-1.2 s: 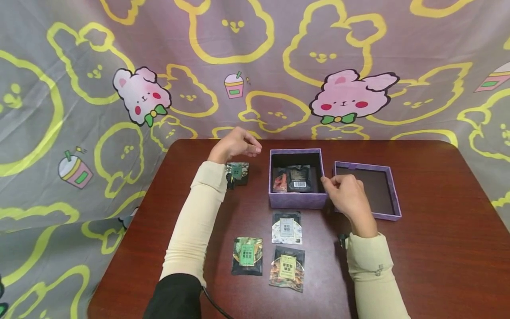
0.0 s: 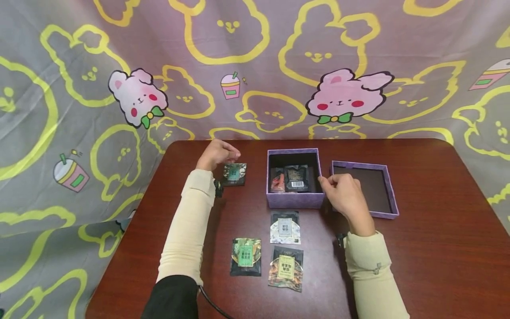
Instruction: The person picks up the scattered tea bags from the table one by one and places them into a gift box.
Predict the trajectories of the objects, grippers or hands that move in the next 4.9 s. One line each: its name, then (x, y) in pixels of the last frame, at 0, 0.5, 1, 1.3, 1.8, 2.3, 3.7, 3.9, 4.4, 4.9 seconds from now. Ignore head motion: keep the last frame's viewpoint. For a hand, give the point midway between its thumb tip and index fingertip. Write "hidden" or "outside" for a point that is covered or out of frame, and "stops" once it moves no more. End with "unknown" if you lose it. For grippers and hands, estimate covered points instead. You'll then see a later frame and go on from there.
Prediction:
teal-label tea bag: (234, 174) (234, 174) (234, 174) (232, 173) (235, 173) (234, 169) (254, 157) (261, 159) (278, 163) (289, 173)
left hand: (239, 156) (229, 161) (225, 163) (226, 166) (226, 167) (224, 162) (244, 148) (252, 149) (268, 153) (277, 153)

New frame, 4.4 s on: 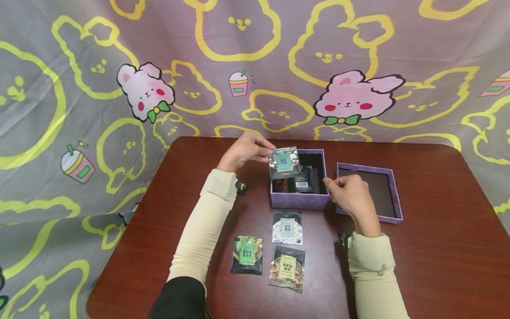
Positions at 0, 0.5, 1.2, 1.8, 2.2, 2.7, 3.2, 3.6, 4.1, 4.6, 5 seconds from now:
teal-label tea bag: (284, 163) (295, 173) (298, 186) stops
left hand: (274, 152) (283, 153) (262, 160) (259, 178) (260, 202) (271, 215) (276, 217) (276, 217) (274, 216) (271, 213) (272, 212)

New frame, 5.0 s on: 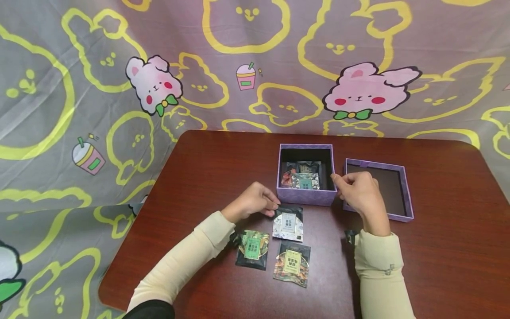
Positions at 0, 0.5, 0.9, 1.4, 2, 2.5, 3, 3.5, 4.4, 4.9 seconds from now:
white tea bag: (288, 222) (286, 222) (288, 219) (292, 204) (297, 179) (300, 168) (304, 162) (306, 176) stops
left hand: (278, 207) (277, 205) (278, 199) (280, 185) (283, 164) (286, 154) (290, 146) (280, 149) (272, 174) (275, 185)

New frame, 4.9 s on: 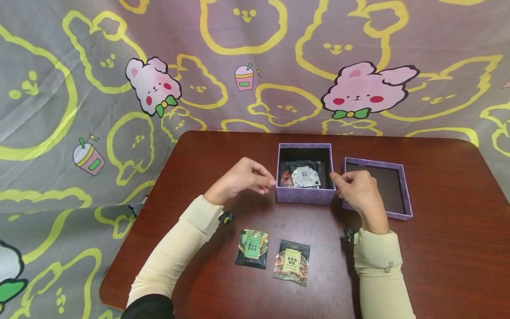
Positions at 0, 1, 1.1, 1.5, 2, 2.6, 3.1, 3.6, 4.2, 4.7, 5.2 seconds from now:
yellow-label tea bag: (292, 261) (292, 261) (292, 261) (292, 261) (291, 263) (292, 262) (291, 262) (292, 246) (291, 221) (292, 202) (292, 186)
left hand: (274, 184) (284, 226) (285, 232) (285, 242) (282, 247) (283, 246) (283, 240) (282, 225) (278, 203) (279, 186) (280, 171)

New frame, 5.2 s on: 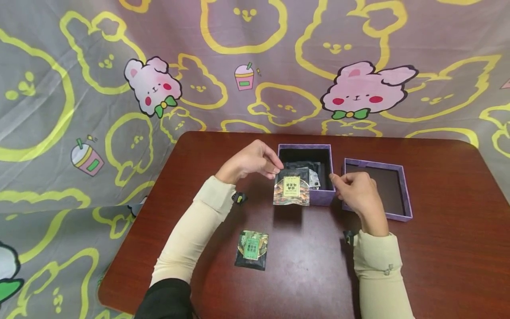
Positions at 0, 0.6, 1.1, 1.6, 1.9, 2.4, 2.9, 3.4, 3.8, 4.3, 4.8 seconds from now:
yellow-label tea bag: (292, 186) (296, 170) (302, 162) (306, 180) stops
left hand: (280, 171) (284, 156) (291, 147) (286, 146) (279, 147) (274, 157) (268, 165) (263, 182) (261, 195) (260, 208) (257, 222)

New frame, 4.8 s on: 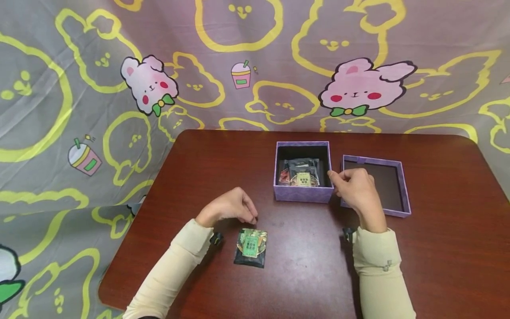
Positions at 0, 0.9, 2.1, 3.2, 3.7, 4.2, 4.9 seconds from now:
green-label tea bag: (251, 247) (250, 247) (252, 242) (255, 228) (262, 211) (267, 202) (276, 190)
left hand: (254, 220) (246, 233) (240, 229) (245, 210) (252, 194) (256, 186) (265, 174)

